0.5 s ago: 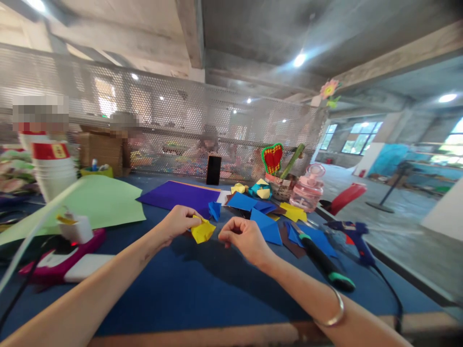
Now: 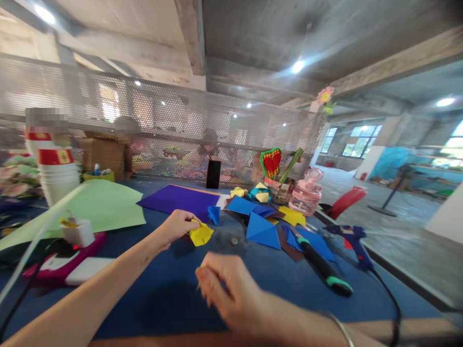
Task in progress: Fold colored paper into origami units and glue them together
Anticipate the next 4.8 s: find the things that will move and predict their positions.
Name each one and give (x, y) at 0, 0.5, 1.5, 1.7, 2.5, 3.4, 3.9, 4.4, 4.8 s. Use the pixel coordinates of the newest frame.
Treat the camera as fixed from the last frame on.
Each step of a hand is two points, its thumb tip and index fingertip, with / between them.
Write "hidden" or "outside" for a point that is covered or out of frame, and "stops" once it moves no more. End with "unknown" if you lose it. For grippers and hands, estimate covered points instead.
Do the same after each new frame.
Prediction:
yellow folded origami unit: (201, 234) (202, 236) (204, 236) (204, 238) (204, 243) (204, 247) (203, 249) (205, 245) (208, 241)
left hand: (201, 227)/(204, 227) (202, 228)/(205, 227) (204, 228)/(208, 228) (205, 230)/(208, 230) (204, 230)/(209, 232) (202, 236)/(209, 236) (200, 237)/(209, 236) (204, 232)/(209, 232) (205, 230)/(209, 230)
right hand: (196, 279)/(191, 292) (173, 269)/(159, 267) (214, 231)/(208, 231) (215, 234)/(209, 237) (208, 235)/(209, 240) (211, 239)/(213, 243) (210, 239)/(211, 242) (215, 236)/(212, 237) (215, 232)/(212, 233)

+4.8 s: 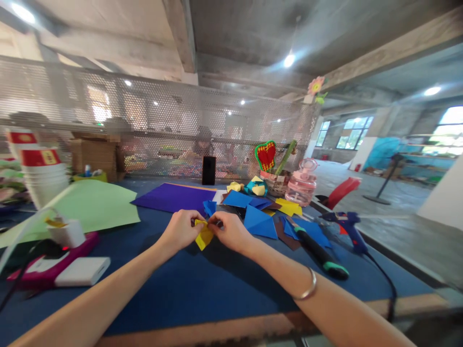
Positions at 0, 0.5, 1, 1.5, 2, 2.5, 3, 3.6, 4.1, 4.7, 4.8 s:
yellow folded origami unit: (204, 235) (202, 222) (201, 216) (205, 214) (203, 209) (206, 210) (208, 209) (205, 218) (207, 219) (229, 213) (228, 212)
left hand: (201, 224)/(205, 224) (201, 214)/(200, 214) (199, 210)/(196, 211) (200, 215)/(207, 205) (195, 208)/(197, 214) (199, 209)/(203, 208) (199, 210)/(205, 203) (203, 209)/(204, 204) (206, 215)/(205, 210) (197, 211)/(204, 205) (201, 209)/(208, 202)
right hand: (211, 225)/(208, 227) (213, 211)/(211, 219) (205, 221)/(211, 233) (214, 218)/(218, 227) (207, 220)/(208, 225) (208, 220)/(208, 227) (210, 215)/(209, 223) (212, 223)/(216, 228) (216, 218)/(218, 224) (234, 212)/(237, 210) (234, 212)/(237, 212)

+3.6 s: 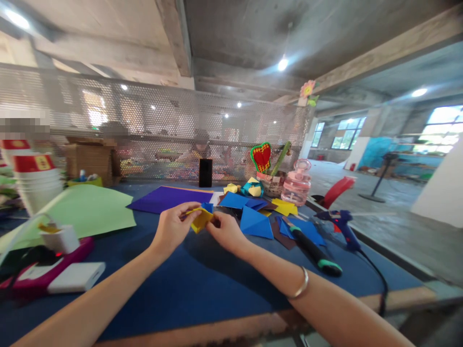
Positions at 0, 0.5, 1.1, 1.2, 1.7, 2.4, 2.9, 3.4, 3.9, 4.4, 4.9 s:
yellow folded origami unit: (201, 220) (203, 220) (225, 215) (224, 214) (221, 216) stops
blue folded origami unit: (207, 206) (207, 206) (207, 206) (209, 211) (210, 206) (224, 198) (205, 213) (201, 217) (200, 219) (204, 214) (202, 219)
left hand: (199, 211)/(200, 206) (202, 217)/(202, 212) (194, 213)/(201, 207) (198, 211)/(205, 204) (200, 205)/(205, 209) (209, 208)/(213, 202) (211, 214)/(211, 201) (207, 217)/(207, 216) (206, 218)/(207, 218) (210, 217)/(210, 212) (209, 222)/(210, 217)
right hand: (208, 225)/(213, 229) (213, 219)/(215, 225) (231, 213)/(234, 211) (231, 213)/(234, 214) (230, 215)/(234, 220) (225, 202)/(223, 200) (214, 216)/(212, 213) (213, 212)/(210, 219) (210, 218)/(209, 222) (217, 215)/(219, 221) (216, 219)/(216, 223)

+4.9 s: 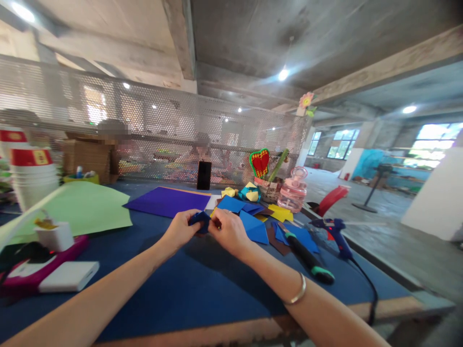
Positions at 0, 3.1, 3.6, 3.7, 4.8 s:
blue folded origami unit: (201, 222) (194, 221) (191, 212) (190, 210) (183, 202)
left hand: (206, 225)/(208, 220) (200, 215)/(200, 215) (195, 205)/(195, 210) (193, 203)/(193, 208) (185, 195)/(187, 201)
right hand: (213, 222)/(214, 226) (328, 244)/(338, 239) (207, 178)/(211, 176) (206, 178)/(210, 176) (198, 177)/(203, 176)

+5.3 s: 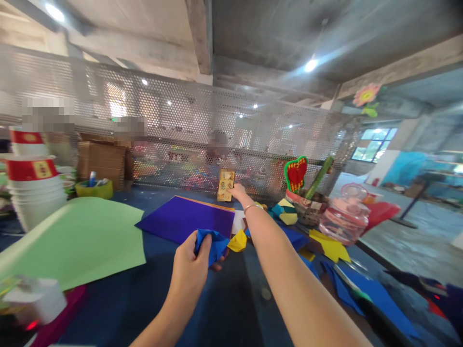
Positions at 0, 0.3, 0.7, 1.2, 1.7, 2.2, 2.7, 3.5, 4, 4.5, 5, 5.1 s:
blue folded origami unit: (212, 245) (212, 245) (214, 247) (215, 251) (220, 257) (225, 266) (225, 264) (213, 252) (211, 253) stops
dark blue hot glue gun: (438, 298) (438, 298) (438, 298) (438, 298) (438, 298) (443, 305) (368, 289) (250, 262) (247, 270) (246, 272) stops
left hand: (215, 235)/(214, 239) (215, 235)/(215, 238) (219, 239)/(218, 241) (221, 243)/(218, 245) (226, 252)/(222, 252) (229, 257)/(229, 252) (227, 254)/(231, 250) (213, 250)/(213, 251) (213, 253)/(213, 257) (213, 255)/(214, 262) stops

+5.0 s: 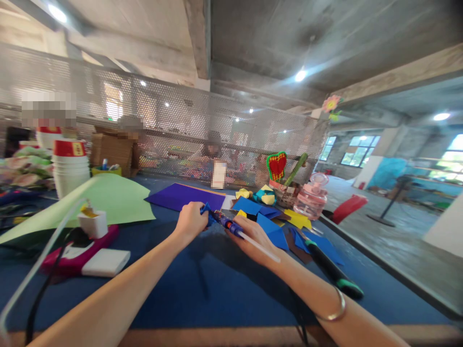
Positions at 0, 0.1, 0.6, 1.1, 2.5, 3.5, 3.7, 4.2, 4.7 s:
dark blue hot glue gun: (229, 225) (229, 224) (228, 224) (229, 225) (314, 243) (319, 253) (321, 250) (327, 255) (330, 256)
right hand: (229, 231)/(232, 233) (229, 230)/(233, 234) (229, 231)/(231, 233) (230, 231)/(232, 234) (305, 241)/(304, 246) (319, 263)/(332, 263) (329, 265)/(336, 273) (333, 270)/(342, 273) (339, 279)/(349, 276)

